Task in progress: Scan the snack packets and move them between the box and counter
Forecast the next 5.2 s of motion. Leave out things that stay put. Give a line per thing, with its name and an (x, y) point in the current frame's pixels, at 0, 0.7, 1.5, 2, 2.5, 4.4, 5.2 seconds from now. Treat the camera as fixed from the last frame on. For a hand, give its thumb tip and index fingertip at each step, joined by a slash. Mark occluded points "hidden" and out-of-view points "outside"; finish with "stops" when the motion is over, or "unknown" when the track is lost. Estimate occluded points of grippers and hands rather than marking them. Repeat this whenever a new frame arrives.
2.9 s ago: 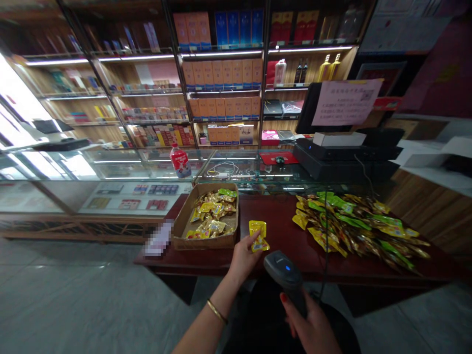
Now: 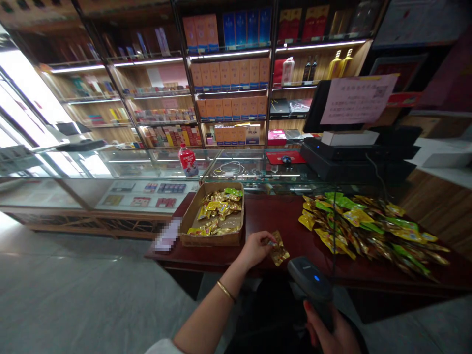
dark handheld barcode scanner: (313, 285) (300, 277) (301, 274) (300, 275) (300, 274) (307, 281) (302, 285)
gold foil snack packet: hidden hidden hidden hidden hidden (230, 206) (271, 245)
left hand: (271, 248)/(277, 243) (276, 254)/(280, 238) (277, 254)/(285, 241) (282, 256)/(287, 239) (280, 257)/(287, 239) (239, 205)/(235, 204) (269, 246)/(267, 224)
right hand: (305, 305)/(308, 321) (296, 293)/(294, 296) (296, 291)/(294, 291) (296, 289)/(292, 289) (297, 290)/(295, 288) (301, 298)/(299, 305) (300, 300)/(299, 298)

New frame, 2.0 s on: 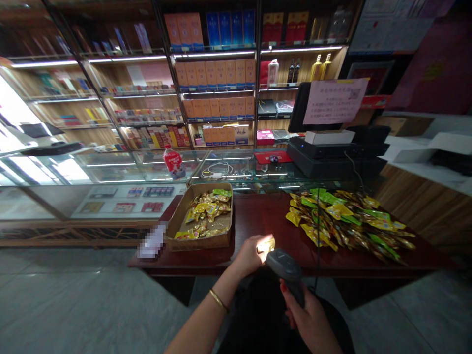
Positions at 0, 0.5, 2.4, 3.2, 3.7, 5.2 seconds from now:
dark handheld barcode scanner: (286, 270) (286, 270) (293, 276) (289, 280) (286, 279) (300, 278)
gold foil snack packet: hidden hidden (216, 207) (259, 244) (254, 241) (298, 213)
left hand: (269, 254)/(274, 237) (268, 255)/(274, 236) (226, 207)/(223, 206) (258, 245)/(255, 224) (257, 252)/(262, 236) (292, 212)/(297, 207)
right hand: (282, 285)/(280, 286) (283, 286)/(282, 284) (287, 293)/(287, 300) (287, 295)/(286, 293) (282, 293)/(283, 292) (297, 290)/(294, 289)

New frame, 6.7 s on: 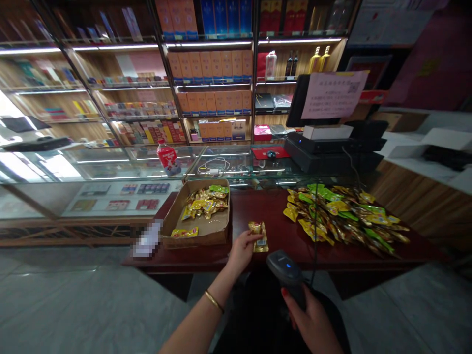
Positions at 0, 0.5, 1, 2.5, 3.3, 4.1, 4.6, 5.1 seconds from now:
dark handheld barcode scanner: (287, 273) (284, 271) (287, 272) (283, 273) (289, 275) (287, 262) (284, 264) (292, 267)
yellow snack packet: (184, 233) (184, 233) (184, 233) (198, 220) (242, 241) (261, 246) (260, 248) (273, 236)
left hand: (254, 242)/(264, 237) (256, 251)/(260, 232) (260, 248)/(267, 231) (195, 228)/(196, 223) (240, 232)/(247, 225) (261, 240)/(262, 231) (263, 245)/(264, 233) (272, 242)/(269, 222)
right hand: (284, 289)/(284, 287) (279, 286)/(279, 289) (284, 285)/(281, 285) (279, 291)/(280, 292) (285, 291)/(287, 297) (282, 278)/(283, 279) (280, 279)/(281, 280) (289, 280)/(287, 279)

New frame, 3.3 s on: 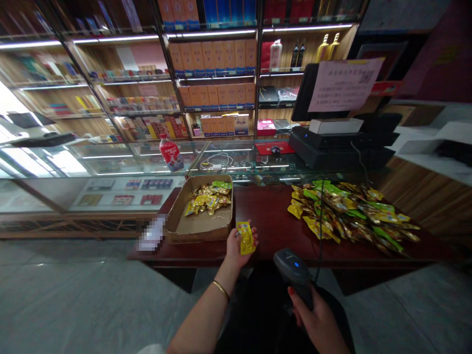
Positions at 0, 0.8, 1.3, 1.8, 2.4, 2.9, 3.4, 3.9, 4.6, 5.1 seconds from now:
dark handheld barcode scanner: (294, 272) (292, 260) (289, 262) (297, 265) (308, 266) (307, 269) (307, 271) (307, 274) (300, 268) (289, 260)
yellow snack packet: (246, 237) (266, 242) (263, 244) (278, 233) (323, 223) hidden hidden hidden hidden hidden
yellow snack packet: (192, 207) (192, 207) (192, 207) (192, 207) (192, 207) (211, 206) (233, 204) (265, 242) (263, 241) (260, 242)
left hand: (244, 228)/(251, 221) (266, 237)/(266, 227) (268, 242)/(268, 230) (277, 239)/(273, 219) (329, 212)/(324, 201) (206, 206)/(209, 197) (236, 218)/(225, 203) (260, 237)/(258, 235) (265, 236)/(264, 226) (262, 242)/(262, 226)
right hand: (290, 289)/(291, 294) (287, 275)/(288, 276) (285, 276)/(286, 277) (294, 277)/(291, 276) (308, 278)/(301, 278) unknown

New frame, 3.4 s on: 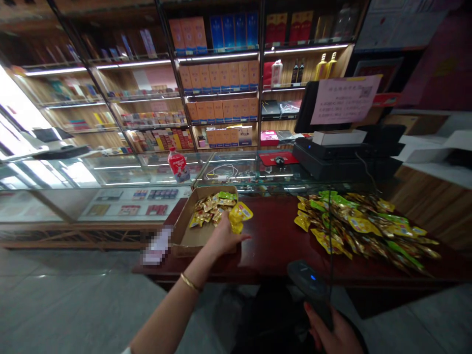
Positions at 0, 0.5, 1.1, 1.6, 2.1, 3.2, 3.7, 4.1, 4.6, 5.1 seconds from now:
dark handheld barcode scanner: (319, 290) (319, 293) (311, 287) (299, 277) (298, 278) (296, 268) (295, 241) (305, 241) stops
yellow snack packet: (239, 216) (273, 256) (271, 256) (267, 256) (266, 256) (267, 257) (275, 247) (303, 193) hidden hidden
left hand: (242, 231)/(231, 215) (267, 251)/(264, 248) (272, 250)/(271, 239) (269, 256)/(269, 239) (270, 252)/(267, 236) (272, 250)/(266, 235) (272, 241)/(266, 227) (301, 193)/(292, 186) (285, 192)/(287, 188) (223, 203)/(229, 193)

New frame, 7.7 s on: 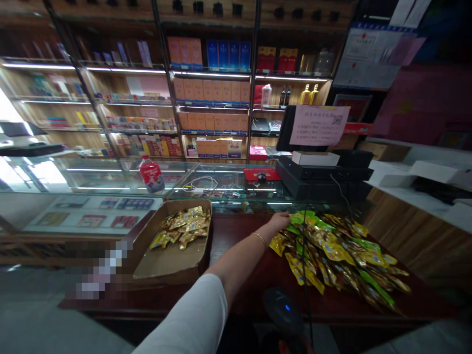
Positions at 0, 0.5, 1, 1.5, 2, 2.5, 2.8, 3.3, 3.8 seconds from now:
dark handheld barcode scanner: hidden hidden (271, 319) (260, 326) (263, 316) (262, 318) (263, 317) (263, 320) (267, 323)
gold foil snack packet: hidden hidden (210, 225) (234, 270) stops
left hand: (294, 223)/(294, 216) (197, 226)/(204, 216) (218, 231)/(210, 228) (235, 268)/(232, 250) (235, 272)/(240, 258) (235, 272)/(239, 258) (235, 272)/(240, 261) stops

